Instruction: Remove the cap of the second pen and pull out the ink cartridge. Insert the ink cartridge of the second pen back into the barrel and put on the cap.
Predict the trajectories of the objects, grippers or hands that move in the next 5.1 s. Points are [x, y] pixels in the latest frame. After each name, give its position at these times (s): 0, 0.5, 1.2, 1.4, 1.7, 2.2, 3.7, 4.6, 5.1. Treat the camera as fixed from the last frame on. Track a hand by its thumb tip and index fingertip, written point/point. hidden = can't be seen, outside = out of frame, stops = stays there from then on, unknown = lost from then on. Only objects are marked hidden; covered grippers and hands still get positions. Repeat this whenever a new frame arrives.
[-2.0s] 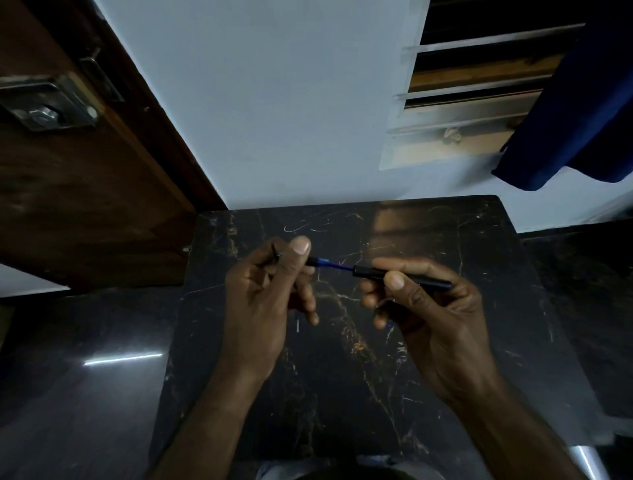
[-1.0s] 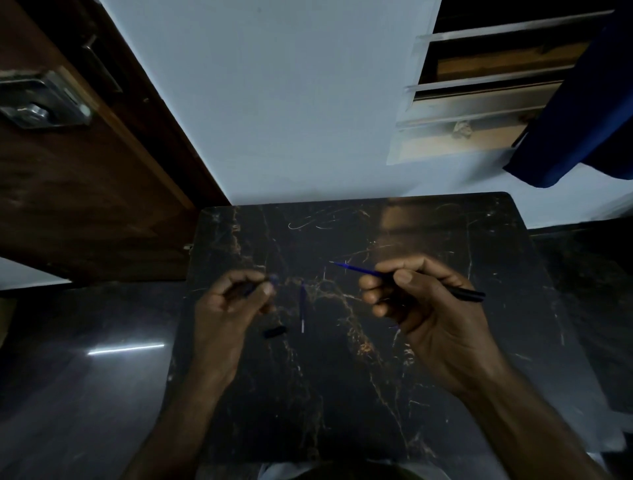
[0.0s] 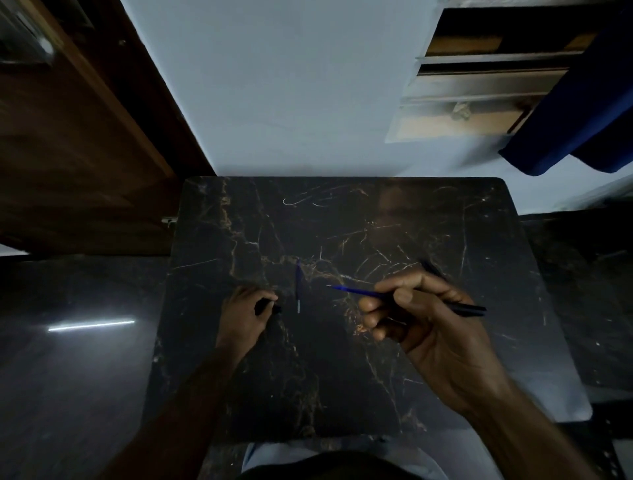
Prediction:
black pen barrel: [435, 304] [429, 286] [444, 301] [449, 309] [447, 317] [457, 321] [518, 326] [513, 312] [481, 286]
blue ink cartridge: [364, 292] [365, 263] [255, 273] [242, 274] [254, 281] hidden [255, 285] stops
blue ink cartridge: [298, 287] [298, 287] [298, 287] [298, 287] [298, 287] [302, 287] [372, 266] [407, 230] [398, 243]
left hand: [270, 303]/[274, 297] [308, 256]/[313, 236] [230, 240]/[234, 247] [244, 269]/[244, 274] [247, 272]/[232, 268] [304, 271]/[292, 279] [383, 260]/[358, 258] [375, 229]/[380, 219] [354, 245]/[358, 230]
right hand: [398, 293]/[376, 289] [394, 272]/[374, 265] [413, 287]/[391, 279] [416, 294]/[395, 288] [414, 302]/[393, 295] [423, 301]/[422, 312] [489, 303]/[478, 325] [487, 303]/[483, 313] [470, 278]/[441, 277]

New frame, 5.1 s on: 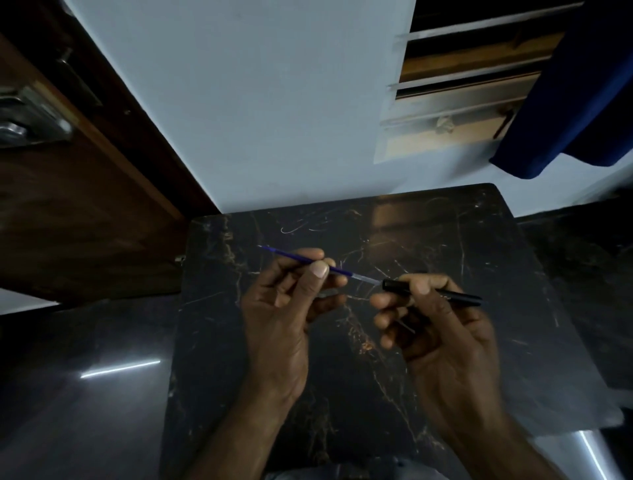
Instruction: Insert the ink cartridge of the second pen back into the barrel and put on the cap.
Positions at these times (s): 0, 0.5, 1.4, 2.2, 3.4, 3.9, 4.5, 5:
black pen barrel: [432, 293] [424, 307] [380, 320] [346, 304] [382, 349] [391, 341] [404, 304] [411, 301]
black pen grip section with blue tip: hidden hidden hidden hidden [259, 335] [253, 323] [280, 288] [289, 293]
blue ink cartridge: [318, 265] [275, 313] [227, 370] [180, 432] [304, 360] [318, 347] [323, 305] [330, 299]
left hand: [319, 267]/[319, 254] [306, 284]/[300, 270] [297, 298]/[295, 272] [270, 285]/[313, 272] [260, 343]/[261, 329] [253, 330]/[253, 323] [261, 297]/[262, 280] [265, 295]/[269, 283]
right hand: [418, 286]/[400, 288] [407, 301]/[396, 300] [361, 317]/[356, 312] [327, 303]/[315, 292] [374, 341]/[371, 360] [385, 334]/[381, 350] [393, 293]/[388, 295] [399, 292]/[394, 291]

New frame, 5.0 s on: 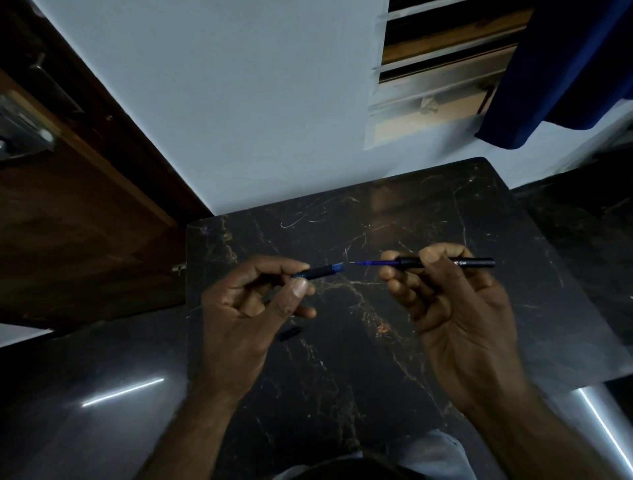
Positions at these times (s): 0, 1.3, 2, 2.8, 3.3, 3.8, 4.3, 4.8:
black pen barrel: [445, 262] [410, 262] [396, 249] [466, 257] [484, 258] [462, 242] [434, 258] [462, 269]
black pen grip section with blue tip: [316, 272] [339, 269] [322, 261] [389, 265] [411, 274] [397, 261] [381, 283] [415, 288]
left hand: [295, 275]/[296, 264] [326, 281]/[329, 266] [309, 253]/[322, 248] [374, 265]/[381, 246] [384, 254]/[407, 278] [386, 254]/[402, 285] [374, 291]/[368, 275] [299, 345]/[294, 332]
right hand: [431, 256]/[425, 255] [392, 257]/[385, 258] [375, 248]/[372, 249] [447, 251]/[437, 257] [468, 253]/[455, 260] [447, 243]/[439, 250] [416, 253]/[413, 266] [446, 263]/[444, 280]

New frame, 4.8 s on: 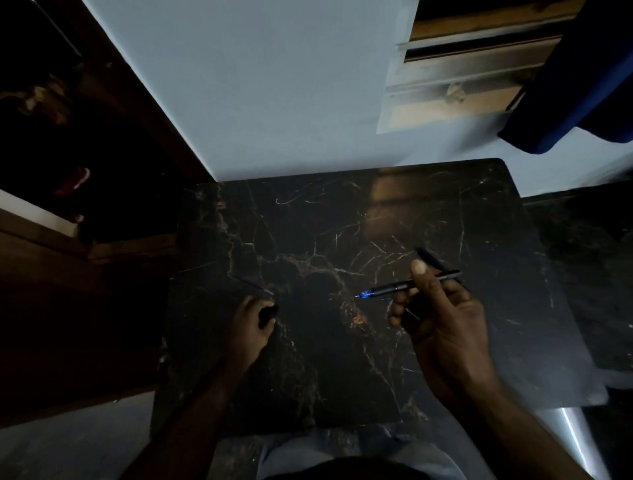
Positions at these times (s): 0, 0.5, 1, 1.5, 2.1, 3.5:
black pen barrel: [428, 280] [430, 263] [454, 255] [448, 271] [401, 303] [262, 323]
black pen grip section with blue tip: [377, 291] [363, 261] [372, 257] hidden hidden hidden
black pen cap: [268, 314] [311, 272] [338, 264] [348, 279] [335, 315] [244, 297]
left hand: [273, 323]/[271, 310] [308, 281]/[307, 262] [329, 273]/[340, 240] [355, 276]/[375, 268] [347, 312]/[359, 303] [249, 297]/[238, 291]
right hand: [414, 271]/[407, 288] [415, 263]/[398, 259] [443, 248]/[423, 247] [435, 266]/[415, 265] [382, 300]/[373, 301] [367, 364]/[359, 359]

